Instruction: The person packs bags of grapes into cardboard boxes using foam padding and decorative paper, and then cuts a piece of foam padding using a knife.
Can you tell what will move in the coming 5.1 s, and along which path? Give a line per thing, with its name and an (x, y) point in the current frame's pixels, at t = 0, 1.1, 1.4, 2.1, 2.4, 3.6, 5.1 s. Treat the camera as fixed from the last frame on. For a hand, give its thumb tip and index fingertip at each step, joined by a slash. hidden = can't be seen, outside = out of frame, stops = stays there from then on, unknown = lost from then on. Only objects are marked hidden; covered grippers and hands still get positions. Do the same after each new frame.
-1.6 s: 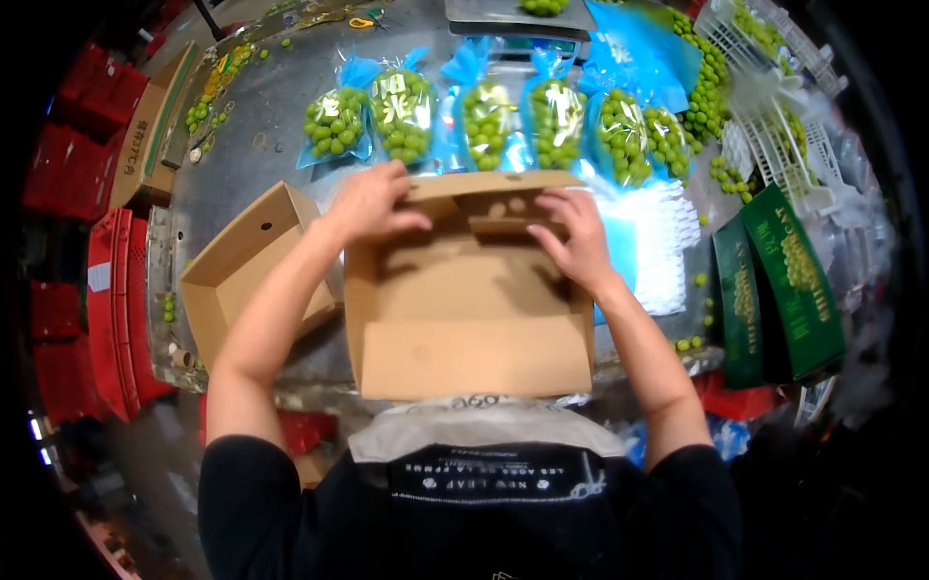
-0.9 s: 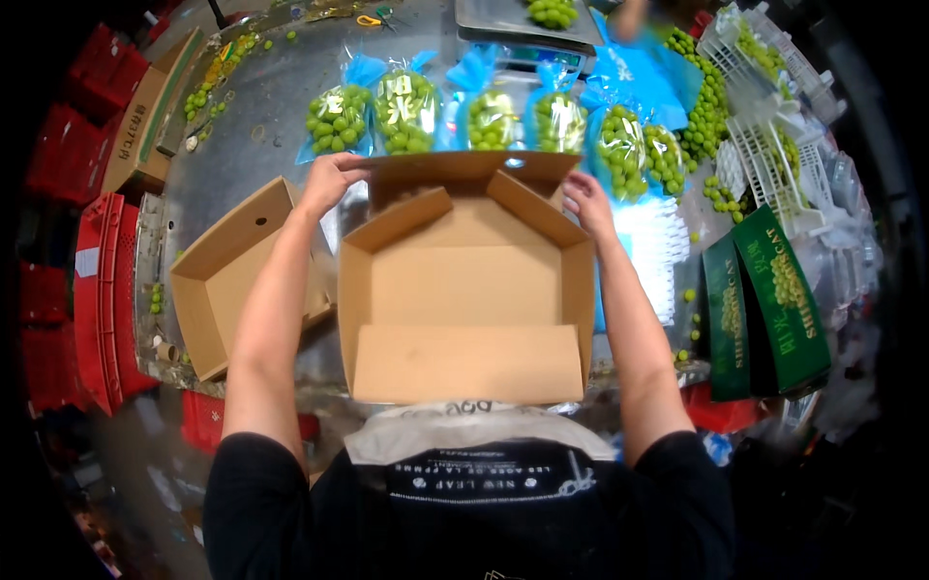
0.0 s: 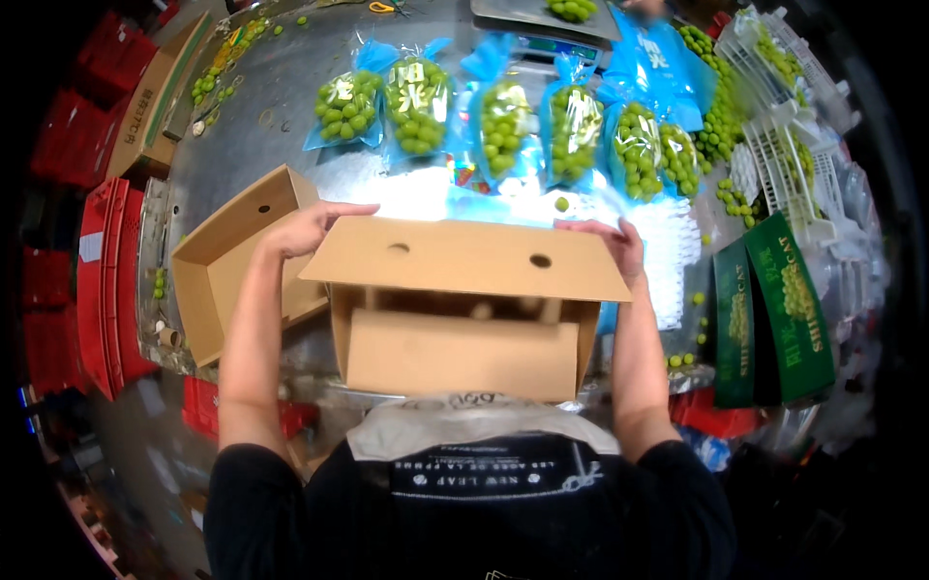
brown cardboard box: (462, 302) (459, 306) (454, 302) (451, 303) (444, 308) (475, 366) (478, 302)
empty blue plastic bag: (610, 312) (610, 312) (610, 312) (695, 177) (719, 55) (665, 70) (665, 70)
white foam net sheet: (660, 261) (660, 261) (660, 261) (660, 261) (660, 261) (613, 292) (458, 296)
left hand: (356, 238)/(377, 219) (451, 401)/(468, 369) (443, 393)/(466, 373) (448, 396)/(468, 372) (452, 400)/(464, 375) (514, 341)/(483, 216) (474, 196)/(458, 149)
right hand: (608, 222)/(579, 228) (530, 229)/(538, 220) (576, 204)/(595, 189) (759, 140)/(765, 132) (742, 53)/(743, 41) (716, 268)/(669, 246) (546, 257)/(546, 227)

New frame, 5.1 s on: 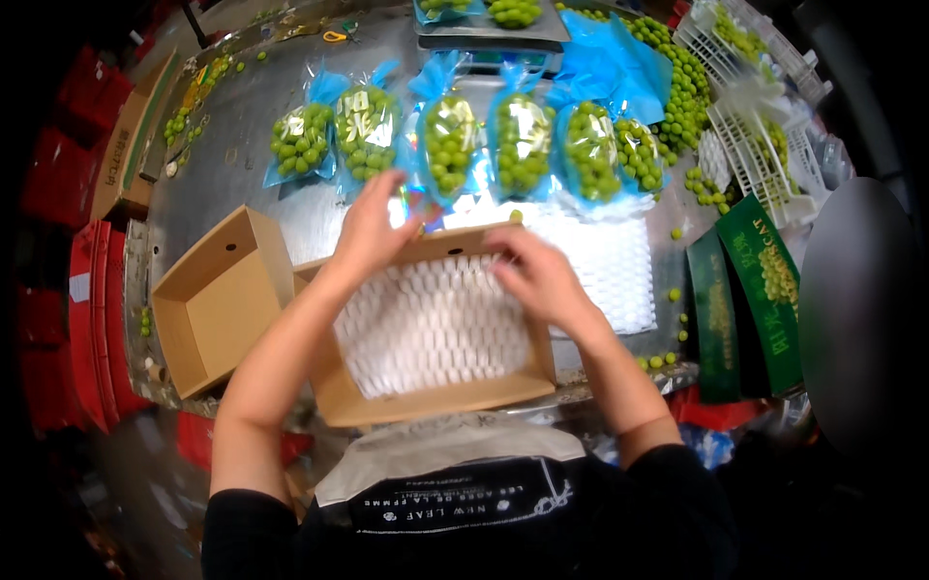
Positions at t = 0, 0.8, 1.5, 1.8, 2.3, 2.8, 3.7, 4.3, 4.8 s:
small bag of green grapes: (302, 139) (302, 139) (306, 146) (305, 142) (308, 142) (309, 146) (273, 218) (423, 368) (407, 369)
large bag of green grapes: (367, 130) (367, 130) (370, 144) (358, 141) (359, 141) (359, 143) (523, 135) (611, 271) (412, 274)
left hand: (421, 219)/(402, 174) (483, 160)/(430, 113) (309, 144)/(284, 131) (307, 139)/(282, 130) (305, 146)/(285, 135) (306, 148)/(287, 136) (235, 246)/(266, 174) (402, 391)/(438, 331) (343, 297)/(353, 267)
right hand: (495, 273)/(493, 243) (508, 276)/(525, 220) (355, 126)/(388, 116) (348, 133)/(384, 111) (349, 135)/(385, 111) (349, 134)/(387, 111) (566, 128)/(521, 110) (645, 279)/(611, 259) (429, 297)/(393, 219)

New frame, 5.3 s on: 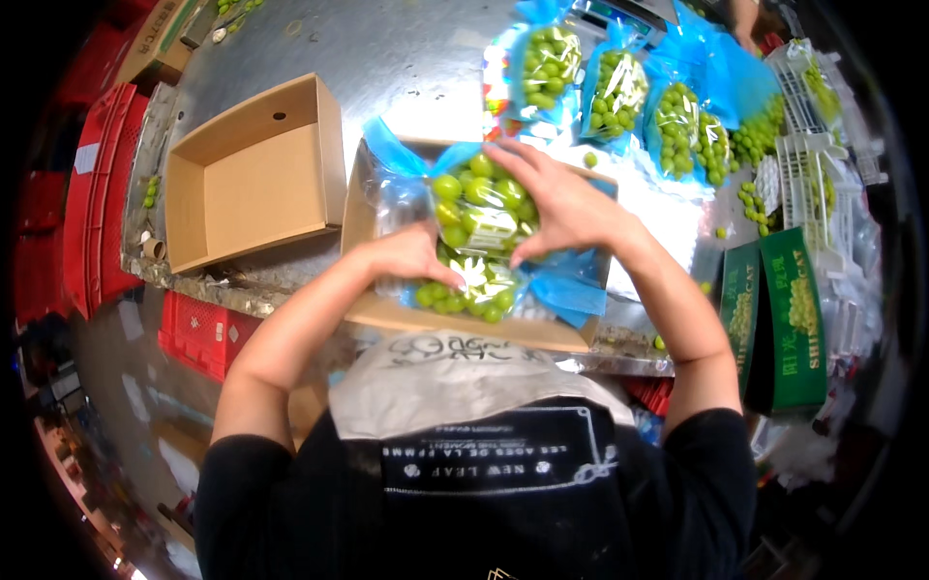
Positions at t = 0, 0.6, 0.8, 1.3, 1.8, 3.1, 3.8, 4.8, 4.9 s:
small bag of green grapes: (464, 284) (468, 276) (443, 261) (432, 261) (420, 266) stops
large bag of green grapes: (491, 206) (496, 191) (498, 187) (504, 209) (502, 208) (497, 200) (503, 206) stops
left hand: (459, 284)/(467, 224) (449, 290)/(453, 243) (418, 274)/(433, 209) (405, 280)/(421, 215) (438, 185)/(469, 161) (433, 191)/(456, 180) (264, 386)/(266, 385) (354, 413)/(350, 414) (355, 412)/(351, 412)
right hand: (518, 248)/(489, 150) (527, 219)/(494, 131) (529, 211)/(494, 126) (523, 232)/(504, 162) (525, 228)/(543, 174) (505, 188)/(520, 164) (592, 337)/(604, 303) stops

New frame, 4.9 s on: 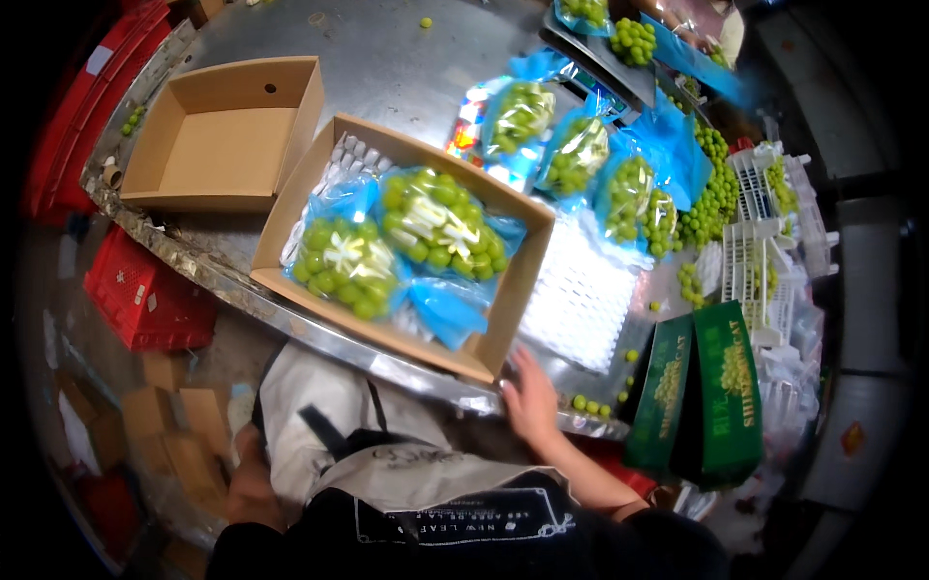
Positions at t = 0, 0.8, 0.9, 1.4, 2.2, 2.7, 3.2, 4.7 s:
narrow bag of green grapes: (521, 116) (521, 116) (521, 116) (521, 116) (517, 120) (468, 112) (520, 131) (520, 131)
holographic sticker sheet: (473, 128) (431, 127) (460, 135) (465, 32) (630, 291) (605, 311) (610, 278) (544, 386)
left hand: (250, 425)/(246, 425) (444, 122)/(434, 122) (457, 114)/(446, 115) (445, 23)/(437, 26) (537, 159)/(532, 98) (492, 105)/(462, 73) (584, 122)/(572, 80) (513, 357)/(526, 341)
right hand: (508, 387)/(517, 353) (505, 367)/(521, 357) (507, 371)/(522, 363) (525, 367)/(533, 357) (628, 330)/(630, 316) (618, 348)/(619, 333) (623, 332)/(625, 312) (600, 418)/(584, 367)

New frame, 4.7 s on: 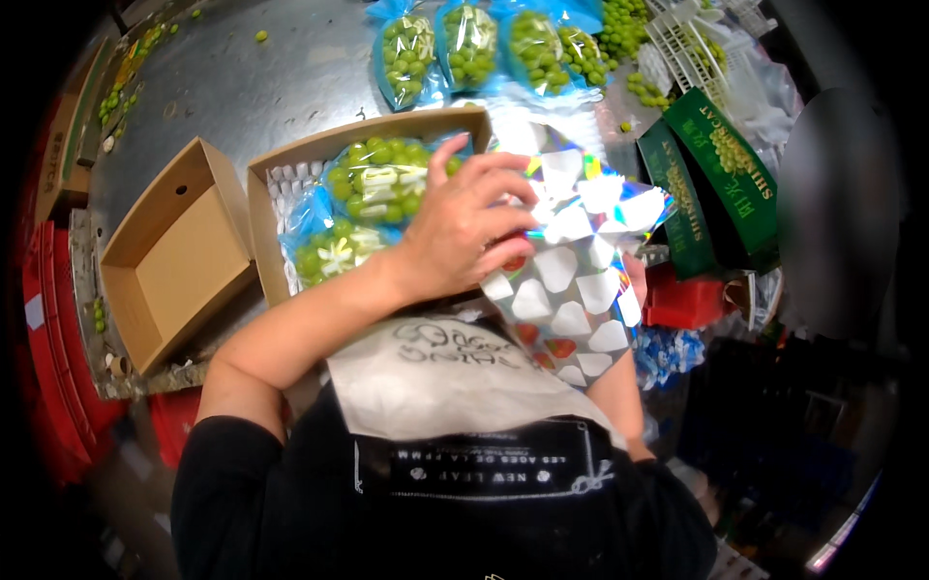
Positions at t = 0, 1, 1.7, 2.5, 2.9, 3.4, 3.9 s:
holographic sticker sheet: (569, 254) (562, 256) (551, 256) (544, 234) (539, 229) (582, 239) (572, 234)
red fruit sticker: (512, 261) (360, 216) (387, 249) hidden hidden (385, 247) (385, 247)
red fruit sticker: hidden (543, 361) (535, 365) (514, 341) (518, 328) (539, 297) hidden
left hand: (524, 249)/(525, 229) (341, 205)/(339, 206) (379, 238)/(376, 235) (491, 196)/(479, 151) (496, 156)/(472, 137) (544, 271)/(569, 243) (543, 267)/(559, 242)
right hand: (631, 255)/(591, 220) (622, 251)/(588, 232) (613, 259)/(581, 235) (614, 230)/(583, 205) (583, 282)/(572, 263) (631, 246)/(613, 225) (593, 265)/(584, 234)

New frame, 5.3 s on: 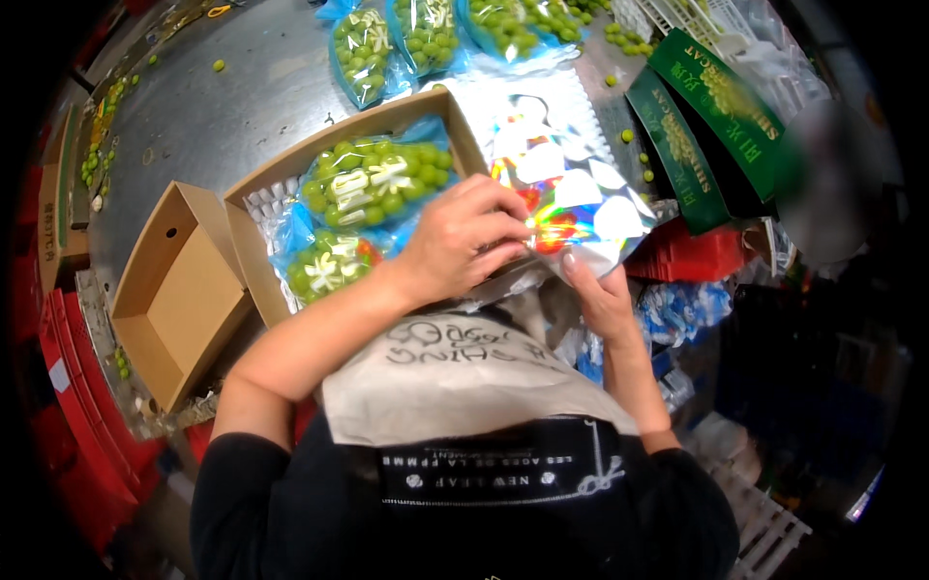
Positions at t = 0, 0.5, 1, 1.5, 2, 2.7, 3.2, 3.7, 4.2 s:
holographic sticker sheet: (569, 196) (553, 187) (603, 147) (654, 152) (653, 144) (622, 169) (638, 176) (617, 153) (617, 153)
red fruit sticker: (528, 246) (516, 280) (329, 203) stops
white foam net sheet: (544, 104) (544, 104) (544, 104) (544, 104) (553, 118) (640, 101) (543, 166) (432, 173) (459, 185)
left hand: (519, 248)/(525, 231) (493, 263)/(489, 257) (329, 194)/(325, 188) (340, 252)/(338, 214) (542, 199)/(540, 186) (591, 101)/(608, 78) (514, 222)/(486, 140) (434, 180)/(404, 139) (456, 199)/(456, 158)
right hand: (568, 261)/(554, 233) (594, 225)/(593, 192) (637, 171)/(634, 154) (684, 186)/(687, 162) (687, 168)/(696, 154) (658, 161)/(664, 145) (564, 165)/(566, 147) (483, 171)/(477, 143) (476, 218)/(478, 199)

